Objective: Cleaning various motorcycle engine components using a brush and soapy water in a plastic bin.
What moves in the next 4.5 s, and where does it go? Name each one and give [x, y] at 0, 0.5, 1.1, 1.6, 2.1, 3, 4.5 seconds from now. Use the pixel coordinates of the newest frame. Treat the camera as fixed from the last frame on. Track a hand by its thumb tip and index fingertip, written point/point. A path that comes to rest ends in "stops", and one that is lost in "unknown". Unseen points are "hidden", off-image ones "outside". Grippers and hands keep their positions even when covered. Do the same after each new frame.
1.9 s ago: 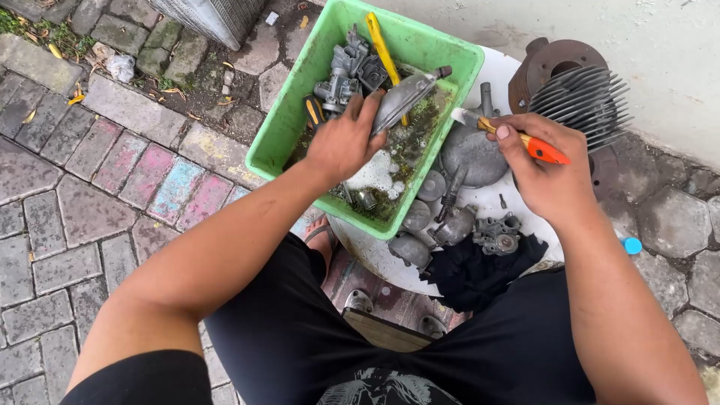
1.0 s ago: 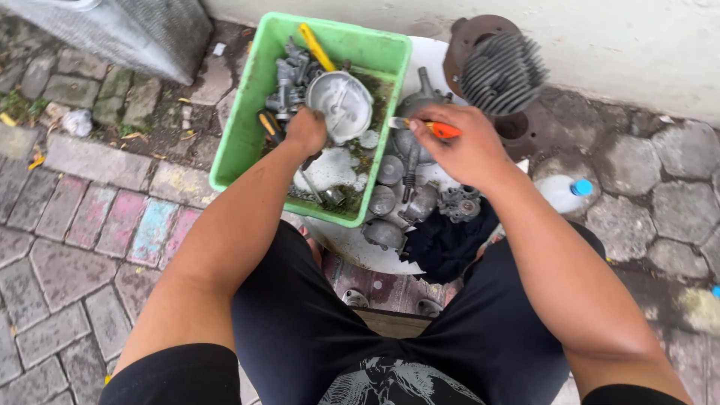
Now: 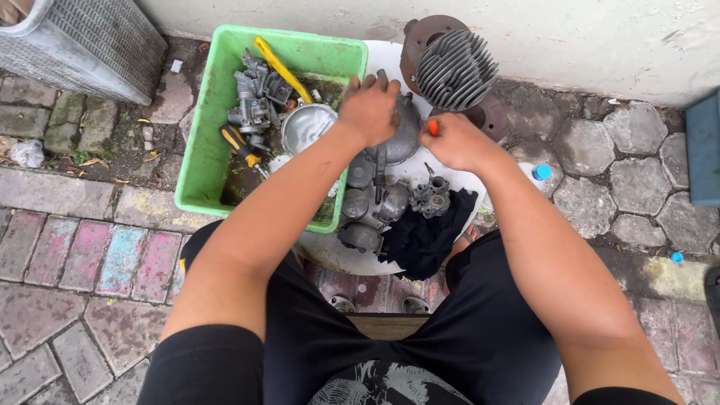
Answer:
orange-handled paintbrush: [433, 129] [433, 133] [438, 134] [443, 138] [455, 149] [438, 184] [433, 145]
large round aluminium cover with bent pipe: [394, 133] [401, 139] [400, 135] [401, 140] [408, 148] [373, 159] [433, 203]
left hand: [396, 116]/[392, 95] [417, 117]/[400, 92] [408, 96]/[401, 80] [427, 97]/[413, 106] [441, 114]/[425, 115] [349, 154]/[355, 147] [411, 202]/[400, 172]
right hand: [423, 137]/[432, 151] [423, 132]/[426, 140] [428, 129]/[445, 142] [431, 127]/[430, 141] [442, 140]/[444, 139] [419, 180]/[397, 179] [502, 195]/[537, 168]

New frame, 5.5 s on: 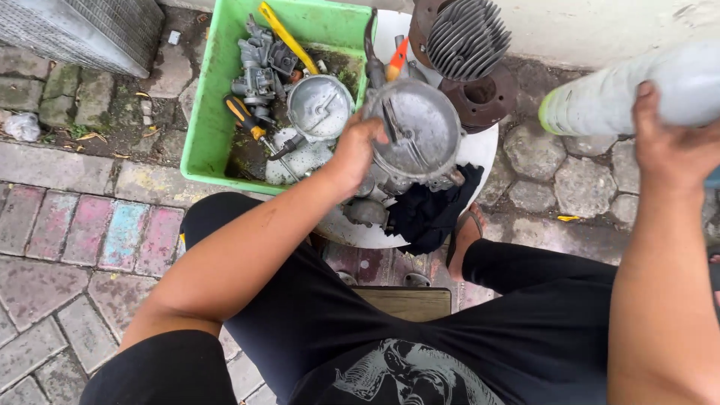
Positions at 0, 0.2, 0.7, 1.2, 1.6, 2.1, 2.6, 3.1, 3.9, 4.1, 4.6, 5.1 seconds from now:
orange-handled paintbrush: [393, 70] [351, 39] [301, 46] [315, 43] [332, 32] [324, 37] [382, 78] [375, 98] [363, 83] [365, 79] [353, 80] [358, 90]
large round aluminium cover with bent pipe: [413, 129] [379, 101] [334, 103] [345, 102] [356, 94] [348, 96] [396, 138] [389, 159] [381, 140] [378, 142] [366, 143] [371, 147]
plastic soap bottle with blue cap: [641, 96] [624, 69] [526, 90] [542, 87] [588, 77] [504, 124] [548, 69] [557, 69] [498, 136] [496, 128] [481, 120] [481, 126]
left hand: [385, 136]/[390, 127] [345, 118]/[348, 101] [304, 120]/[303, 92] [318, 109]/[304, 89] [324, 105]/[324, 110] [317, 110]/[313, 112] [393, 141]/[381, 109] [365, 157]/[361, 139] [355, 139]/[367, 147] [349, 139]/[354, 156] [343, 140]/[340, 126] [343, 144]/[350, 162]
right hand: [648, 86]/[699, 89] outside [595, 47]/[652, 20] [581, 63]/[642, 19] [618, 69]/[657, 13] [542, 98]/[600, 36] [675, 8]/outside [583, 70]/[615, 36] [478, 168]/[474, 121] [475, 162]/[490, 123] [464, 152]/[481, 113] [468, 155]/[480, 118]

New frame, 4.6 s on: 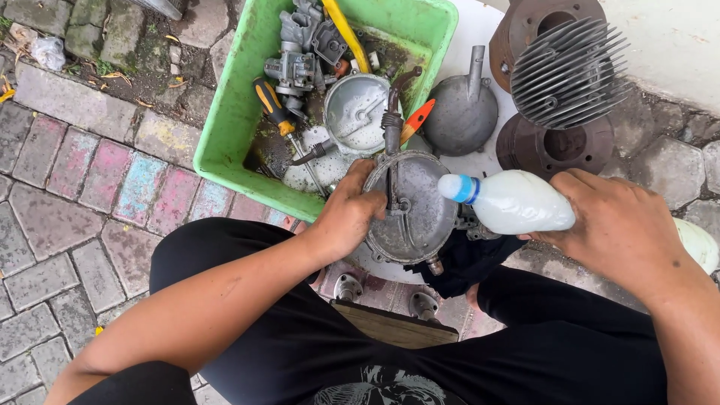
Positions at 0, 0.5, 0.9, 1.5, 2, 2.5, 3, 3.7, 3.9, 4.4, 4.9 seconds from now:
orange-handled paintbrush: [412, 125] [415, 139] [415, 138] [414, 137] [413, 134] [441, 160] [436, 153] [421, 145] [425, 151] [426, 147] [419, 139]
large round aluminium cover with bent pipe: [409, 207] [414, 214] [414, 214] [412, 214] [411, 212] [427, 235] [431, 238] [424, 234] [427, 240] [428, 236] [425, 226]
plastic soap bottle with blue cap: [562, 211] [560, 218] [559, 222] [555, 230] [546, 251] [547, 230] [569, 215] [610, 214] [616, 217] [613, 216] [592, 240]
left hand: [382, 206]/[382, 171] [382, 202]/[385, 224] [384, 207]/[393, 218] [383, 207]/[394, 218] [386, 210]/[382, 170] [414, 195]/[415, 184] [403, 194]/[415, 171] [383, 196]/[389, 160] [385, 202]/[395, 163] [388, 198]/[392, 161] [386, 190]/[389, 155]
right hand: [528, 244]/[565, 203] [531, 250]/[562, 209] [526, 255]/[559, 213] [522, 260]/[542, 211] [511, 283]/[528, 237] [526, 263]/[552, 221] [548, 237]/[588, 202] [563, 252]/[612, 197] [571, 255]/[619, 196] [569, 254]/[619, 194] [550, 279]/[587, 209]

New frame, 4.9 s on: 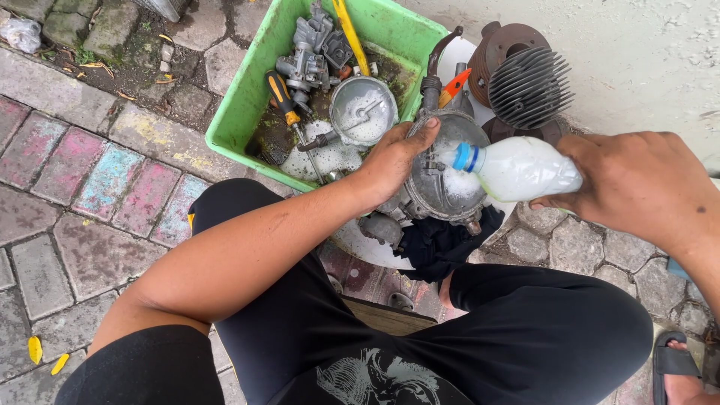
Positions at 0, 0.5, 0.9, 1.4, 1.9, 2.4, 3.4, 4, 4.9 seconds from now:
orange-handled paintbrush: [449, 92] [442, 87] [444, 87] [452, 96] [466, 113] [465, 114] [453, 101] [451, 90] [479, 109]
large round aluminium cover with bent pipe: [448, 166] [444, 160] [447, 161] [449, 168] [457, 183] [456, 186] [450, 172] [454, 161] [474, 170]
plastic soap bottle with blue cap: [571, 175] [566, 204] [575, 203] [577, 212] [577, 209] [584, 182] [570, 203] [586, 170] [566, 202]
left hand: [433, 118]/[410, 119] [428, 113]/[404, 115] [427, 114]/[405, 116] [431, 124]/[440, 121] [447, 136]/[448, 135] [443, 134]/[440, 134] [437, 125]/[418, 123] [435, 112]/[424, 114] [443, 158]/[451, 165]
right hand: [542, 210]/[566, 155] [538, 234]/[556, 189] [543, 234]/[565, 184] [547, 244]/[569, 197] [543, 241]/[570, 192] [551, 215]/[583, 164] [548, 232]/[563, 179] [551, 201]/[570, 151] [557, 224]/[562, 199]

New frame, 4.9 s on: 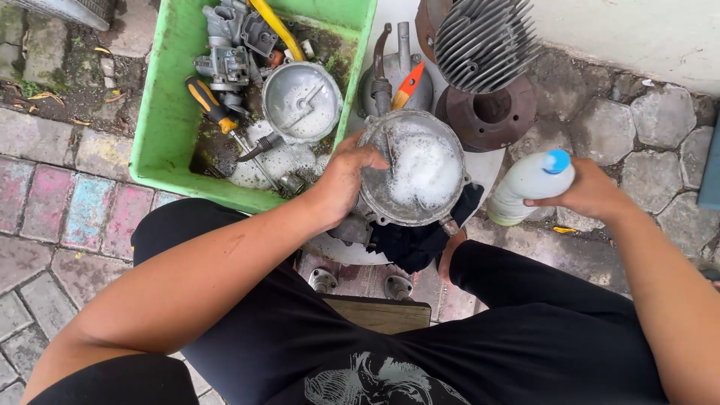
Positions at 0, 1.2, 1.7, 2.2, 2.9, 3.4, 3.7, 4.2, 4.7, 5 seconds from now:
orange-handled paintbrush: [404, 94] [407, 123] [419, 149] [504, 96] [435, 183] [424, 211] [423, 189] [412, 202] [423, 214] [422, 190]
large round aluminium cover with bent pipe: [411, 168] [409, 198] [408, 228] [364, 194] [377, 193] [375, 197] [374, 201] [371, 207] [371, 197] [371, 198]
plastic soap bottle with blue cap: [529, 186] [486, 192] stops
left hand: [372, 160]/[385, 166] [369, 184]/[381, 197] [368, 206]/[374, 228] [326, 184]/[342, 191] [339, 166]/[355, 157] [339, 173]/[352, 162] [338, 174]/[349, 161] [335, 170]/[362, 163] [329, 169]/[352, 157] [330, 161]/[343, 153]
right hand: [529, 205]/[537, 171] [537, 185]/[542, 158] [430, 153]/[430, 140] [504, 75]/[488, 90] [407, 184]/[404, 171] [392, 212]/[392, 217] [394, 188]/[391, 175] [386, 206]/[379, 196] [390, 215]/[398, 228] [397, 195]/[390, 189]

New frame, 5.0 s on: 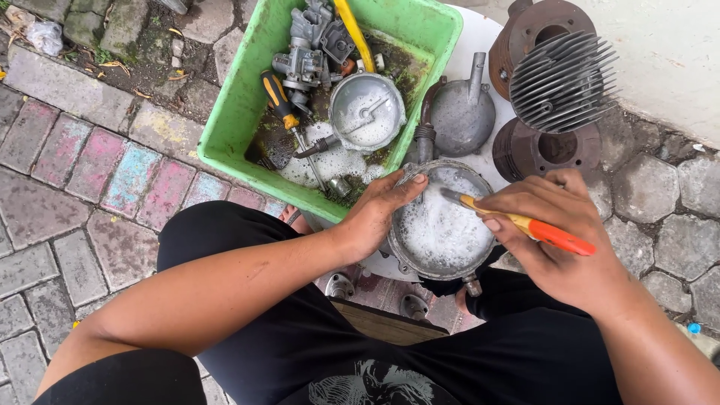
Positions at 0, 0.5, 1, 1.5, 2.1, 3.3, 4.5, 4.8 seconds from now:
orange-handled paintbrush: [518, 222] [499, 231] [488, 225] [504, 219] [502, 229] [493, 248] [514, 238] [512, 244]
left hand: [417, 177]/[415, 170] [412, 178]/[398, 169] [415, 173]/[432, 163] [400, 163]/[420, 158] [412, 166]/[419, 163] [410, 166]/[402, 160] [409, 165]/[408, 159] [408, 166]/[411, 161]
right hand: [491, 222]/[481, 214] [472, 236]/[461, 214] [465, 231]/[451, 210] [483, 208]/[479, 203] [477, 223]/[474, 210] [463, 248]/[463, 232] [483, 244]/[470, 232] [481, 250]/[465, 239]

